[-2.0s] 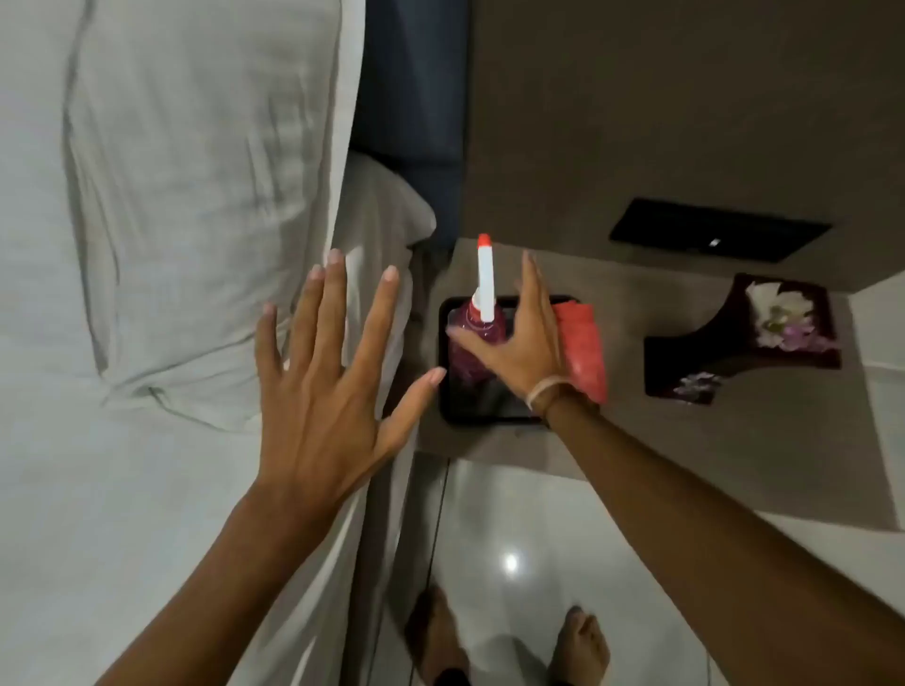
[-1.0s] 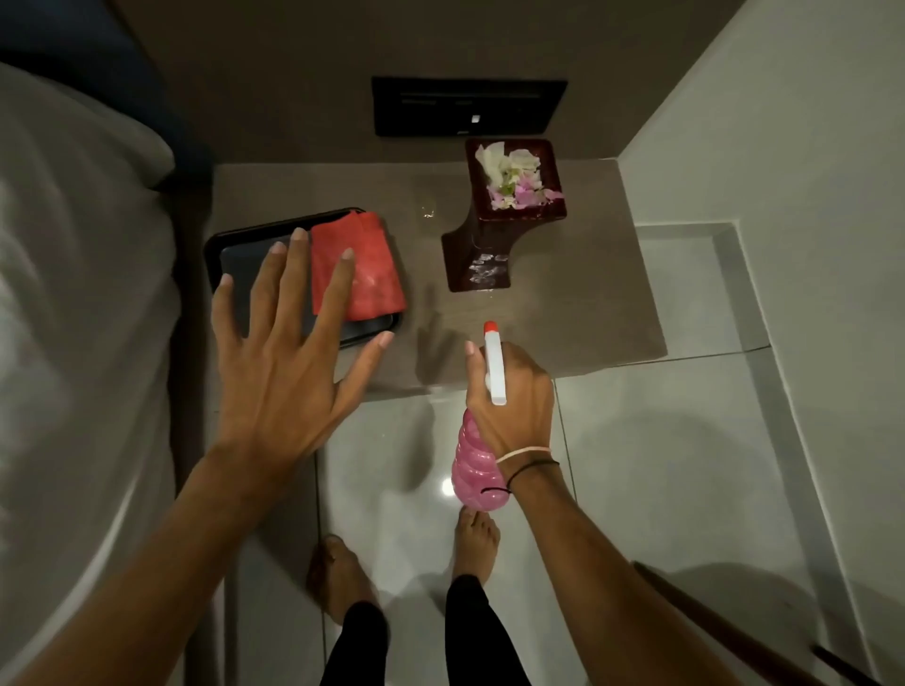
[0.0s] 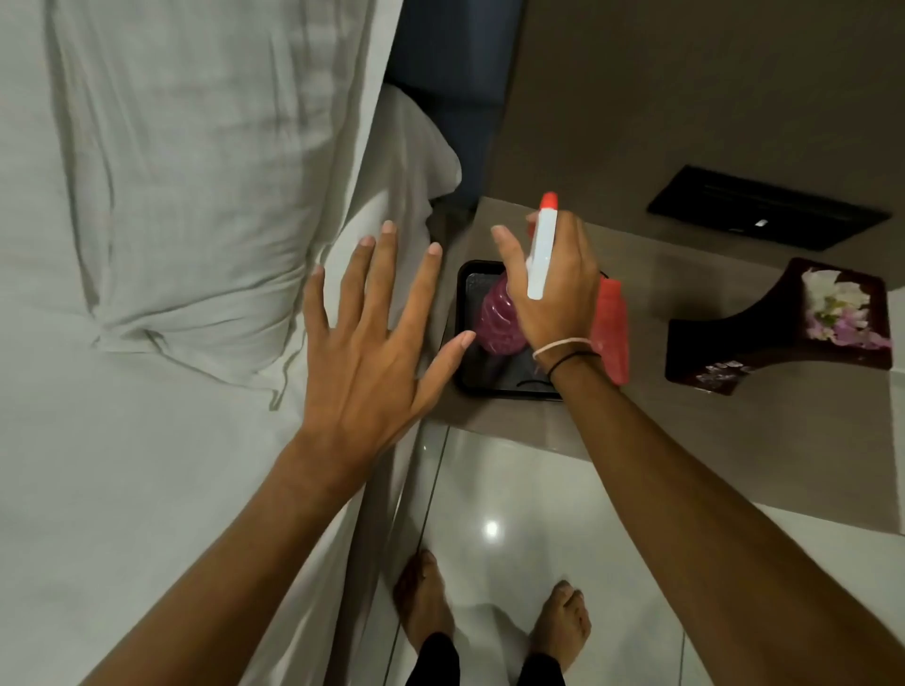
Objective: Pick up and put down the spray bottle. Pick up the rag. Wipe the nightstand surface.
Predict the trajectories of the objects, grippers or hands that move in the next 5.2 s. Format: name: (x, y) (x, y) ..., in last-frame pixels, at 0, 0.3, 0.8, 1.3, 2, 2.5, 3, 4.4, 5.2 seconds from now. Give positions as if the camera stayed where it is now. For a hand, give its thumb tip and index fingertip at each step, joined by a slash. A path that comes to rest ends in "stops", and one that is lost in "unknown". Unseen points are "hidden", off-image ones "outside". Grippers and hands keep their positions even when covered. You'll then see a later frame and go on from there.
red cloth rag: (611, 328) (611, 328) (611, 328) (595, 324) (727, 473) (774, 469) (819, 465) (775, 349) (684, 381)
dark red vase with flowers: (775, 328) (775, 328) (775, 328) (775, 328) (775, 328) (775, 328) (770, 314) (768, 298) (766, 302)
left hand: (458, 327)/(422, 245) (461, 320)/(426, 243) (575, 397)/(558, 347) (581, 350)/(557, 320) (709, 454)/(700, 447) outside (901, 311)/(891, 250) (891, 299)/(896, 244) (888, 294)/(895, 234)
right hand: (499, 225)/(534, 227) (486, 234)/(528, 224) (614, 364)/(635, 345) (599, 351)/(613, 344) (714, 467)/(693, 440) unknown

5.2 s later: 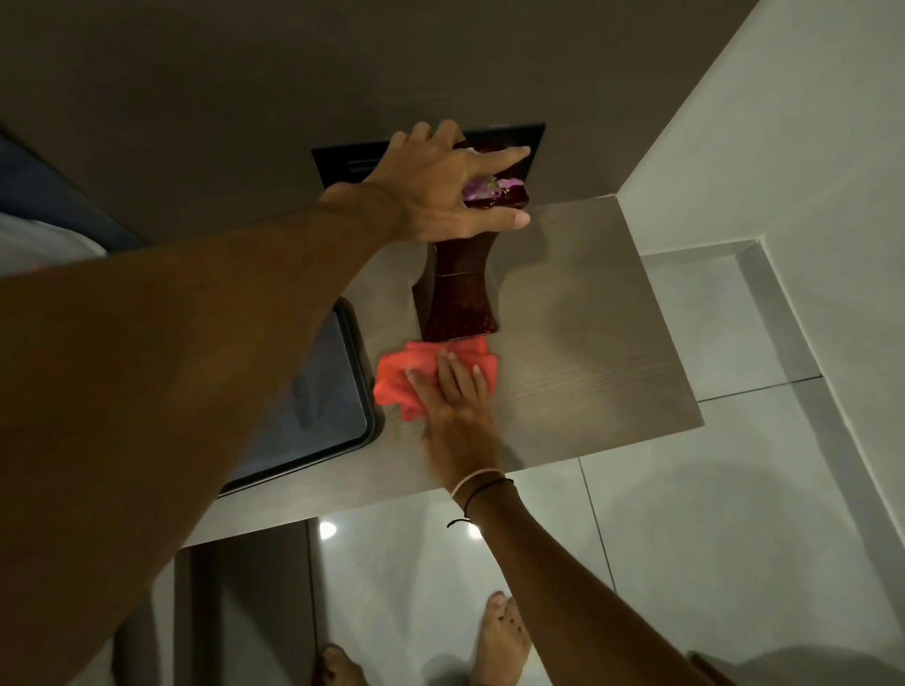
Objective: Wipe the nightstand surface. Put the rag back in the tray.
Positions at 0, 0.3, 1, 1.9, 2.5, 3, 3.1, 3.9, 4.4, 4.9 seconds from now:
red cloth rag: (431, 373) (486, 402) (437, 384) (467, 364) (522, 365) (445, 391) (468, 375) (506, 421) (488, 456) (320, 388)
dark red vase with flowers: (464, 260) (461, 255) (463, 257) (475, 269) (472, 273) (474, 276) (473, 273) (488, 287) stops
left hand: (517, 220)/(518, 149) (511, 206)/(512, 141) (518, 200)/(514, 135) (529, 223)/(526, 156) (529, 225)/(522, 154) (529, 228)/(524, 155) (529, 227)/(525, 156) (537, 282)/(534, 191) (516, 323)/(481, 235) (284, 391)/(268, 381)
right hand: (427, 412)/(415, 366) (506, 432)/(507, 397) (428, 417)/(422, 373) (435, 396)/(459, 356) (489, 394)/(517, 342) (433, 421)/(426, 371) (473, 395)/(491, 360) (530, 411)/(524, 400) (498, 431)/(503, 405) (324, 365)/(334, 355)

